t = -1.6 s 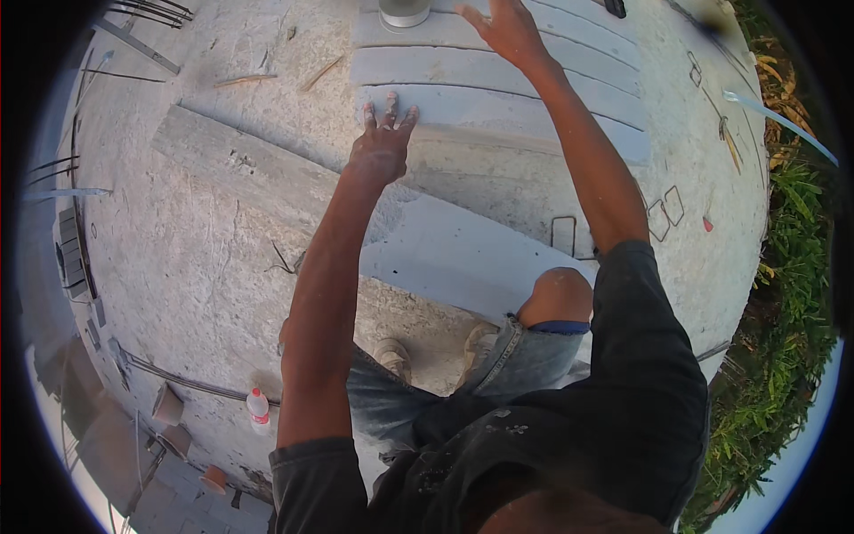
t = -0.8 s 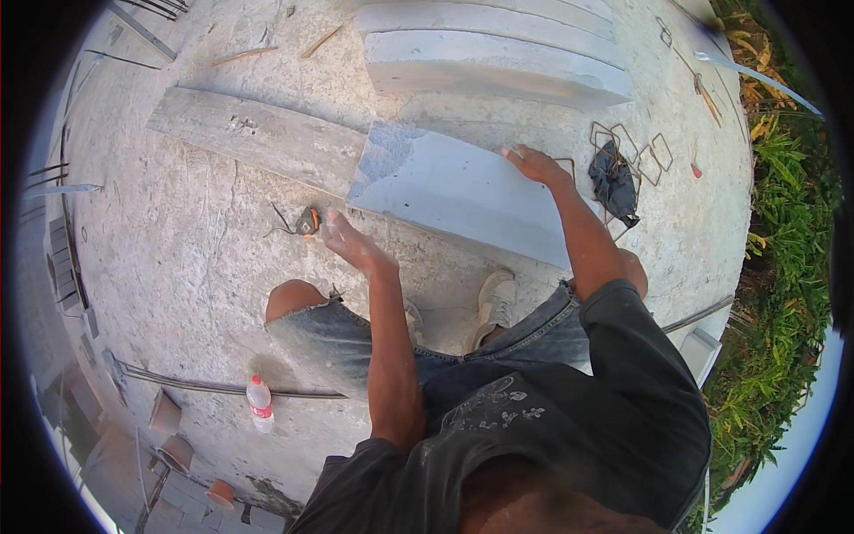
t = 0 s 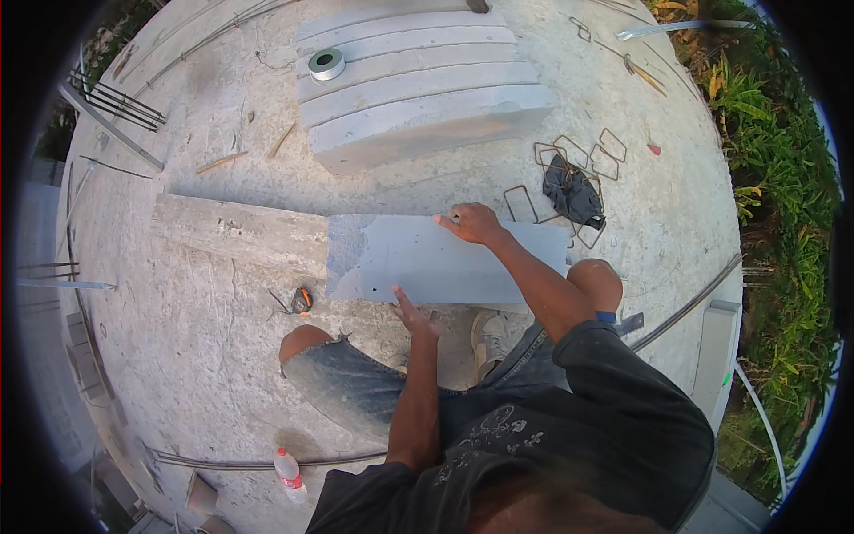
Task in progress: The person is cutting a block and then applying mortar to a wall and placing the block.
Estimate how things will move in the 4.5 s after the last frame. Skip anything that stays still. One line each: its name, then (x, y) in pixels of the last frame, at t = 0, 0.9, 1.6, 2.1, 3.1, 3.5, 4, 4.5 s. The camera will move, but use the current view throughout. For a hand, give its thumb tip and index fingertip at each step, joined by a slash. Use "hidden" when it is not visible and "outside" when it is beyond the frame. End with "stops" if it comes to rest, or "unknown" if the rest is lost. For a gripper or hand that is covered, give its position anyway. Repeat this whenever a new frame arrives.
light grey concrete block with chipped end: (443, 259) (434, 270) (444, 57) (511, 81) (481, 111) (470, 115) stops
hand saw with orange handle: (627, 324) (627, 324) (627, 324) (627, 324) (627, 324) (627, 324) (579, 345) (596, 346)
left hand: (392, 286)/(394, 294) (384, 303)/(407, 282) outside/(379, 2) (553, 54)/(521, 9) (505, 97)/(499, 65) (492, 93)/(486, 67) (496, 111)/(484, 79) (495, 111)/(482, 78)
right hand: (435, 220)/(457, 220) (423, 250)/(439, 222) (470, 122)/(458, 103) (503, 116)/(494, 110) (502, 125)/(490, 137) (608, 307)/(624, 301) (518, 374)/(542, 363) (549, 367)/(554, 368)

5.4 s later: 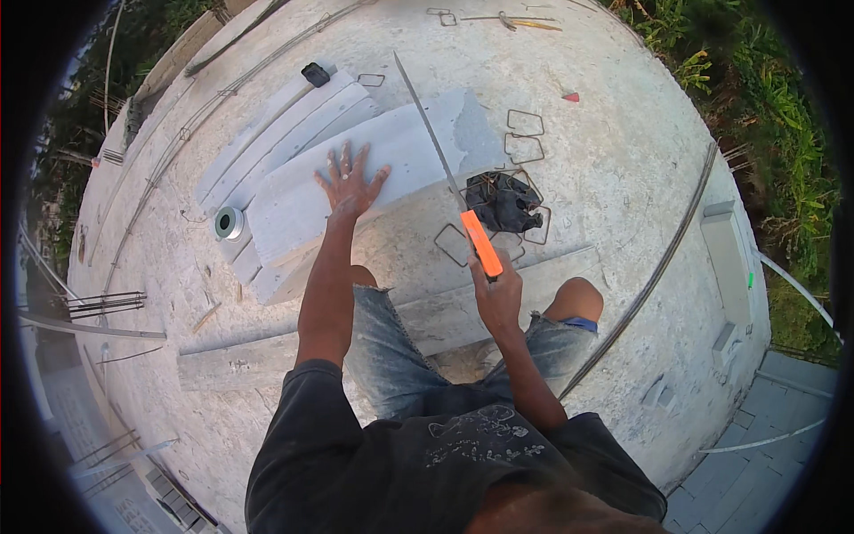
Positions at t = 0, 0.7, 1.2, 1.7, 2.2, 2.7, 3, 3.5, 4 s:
hand saw with orange handle: (452, 186) (461, 202) (461, 211) (459, 205) (454, 194) (457, 200) (459, 202) (489, 280) (516, 281)
right hand: (473, 257)/(483, 249) (480, 270)/(488, 263) (481, 285)/(489, 278) (477, 275)/(485, 269) (478, 260)/(487, 259) (478, 269)/(487, 260) (484, 281)/(492, 277) (513, 366)/(521, 360) (535, 385)/(548, 375)

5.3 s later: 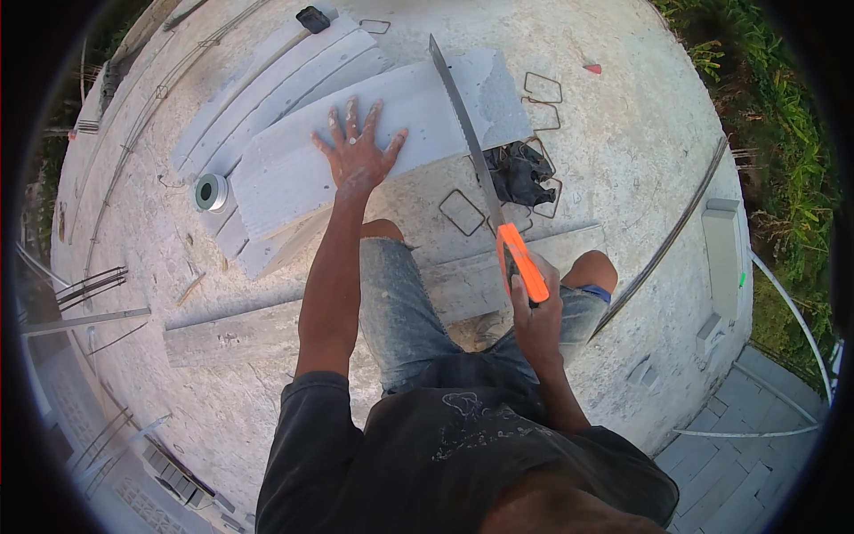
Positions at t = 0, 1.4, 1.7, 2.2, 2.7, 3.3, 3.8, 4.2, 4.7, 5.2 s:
hand saw with orange handle: (487, 187) (500, 227) (489, 185) (498, 237) (494, 211) (491, 181) (493, 217) (491, 196) (494, 212) (494, 217)
right hand: (511, 263)/(527, 232) (514, 300)/(530, 272) (506, 258)/(519, 235) (510, 307)/(529, 282) (507, 294)/(523, 271) (500, 262)/(515, 239) (504, 293)/(520, 269) (501, 276)/(512, 256) (505, 285)/(519, 264) (506, 291)/(521, 268)

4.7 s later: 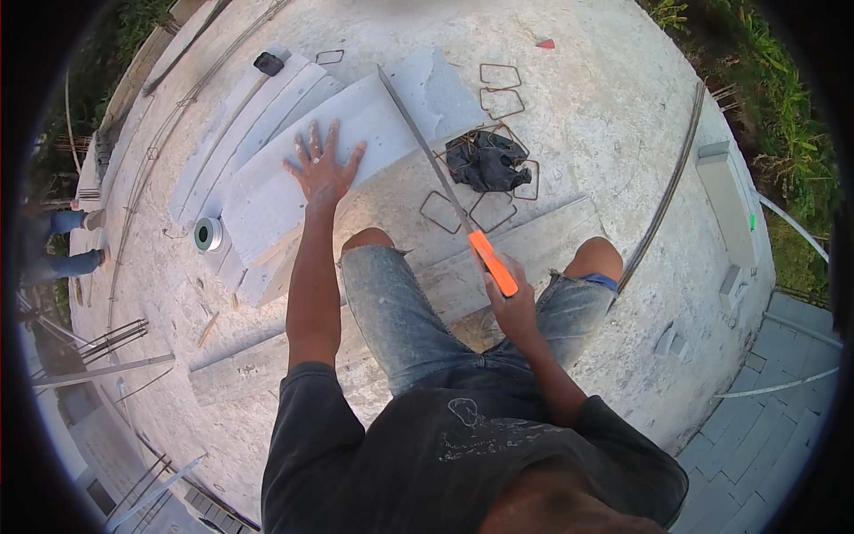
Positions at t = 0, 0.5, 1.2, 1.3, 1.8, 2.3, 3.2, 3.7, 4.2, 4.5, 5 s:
hand saw with orange handle: (455, 202) (455, 206) (429, 144) (446, 176) (459, 210) (466, 228) (427, 148) stops
crumpled black cap: (486, 162) (486, 162) (486, 162) (486, 162) (486, 162) (486, 162) (486, 162) (486, 162) (497, 171) (517, 193) (517, 193)
right hand: (486, 273)/(497, 249) (487, 278)/(500, 252) (472, 224)/(481, 202) (481, 250)/(491, 226) (492, 277)/(501, 254) (502, 302)/(514, 277) (452, 210)/(469, 182) (517, 205)/(542, 180) (542, 180)/(541, 177) (518, 234)/(528, 193) (468, 237)/(489, 196)

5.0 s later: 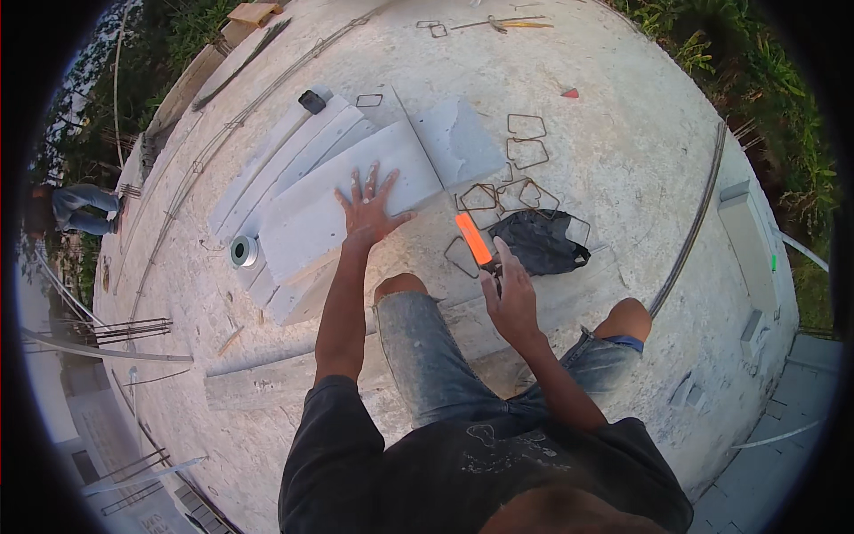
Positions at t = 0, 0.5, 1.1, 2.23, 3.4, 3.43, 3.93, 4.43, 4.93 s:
hand saw with orange handle: (450, 198) (470, 234) (463, 203) (480, 249) (469, 235) (474, 250) (486, 264) (481, 249) (463, 202)
left hand: (417, 224)/(399, 177) (415, 220)/(400, 173) (427, 217)/(415, 170) (422, 216)/(409, 169) (413, 215)/(403, 171) stops
right hand: (483, 280)/(504, 244) (506, 322)/(518, 296) (493, 271)/(506, 247) (521, 324)/(530, 299) (498, 291)/(505, 267) (507, 316)/(515, 292) (515, 334)/(525, 310) (513, 322)/(525, 295) (495, 278)/(504, 256)

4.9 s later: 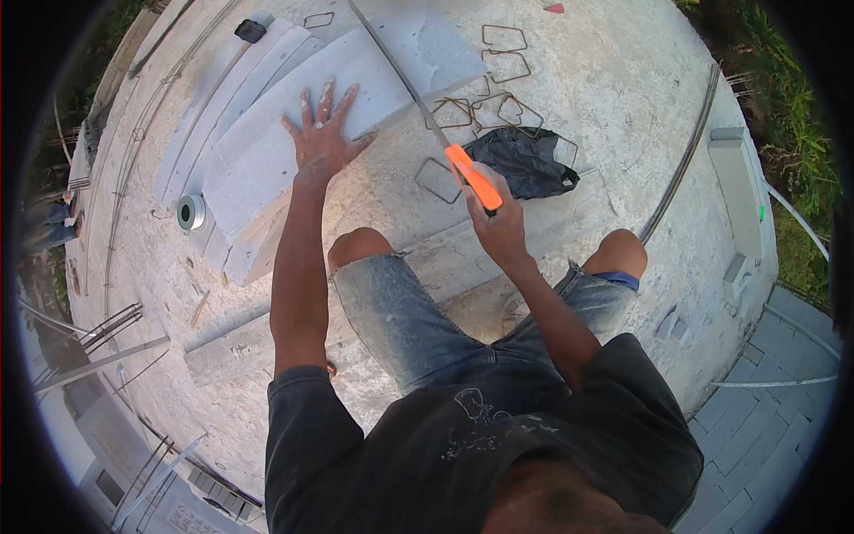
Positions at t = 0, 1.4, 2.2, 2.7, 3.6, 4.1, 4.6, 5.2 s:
hand saw with orange handle: (431, 120) (473, 179) (463, 88) (441, 127) (390, 71) (389, 51) (377, 38) (369, 22)
right hand: (475, 207)/(483, 180) (520, 281)/(530, 252) (509, 177)/(520, 143) (494, 202)/(505, 170) (423, 120)/(443, 92) (420, 92)/(430, 59) (408, 71)/(423, 48) (422, 32)/(437, 13)

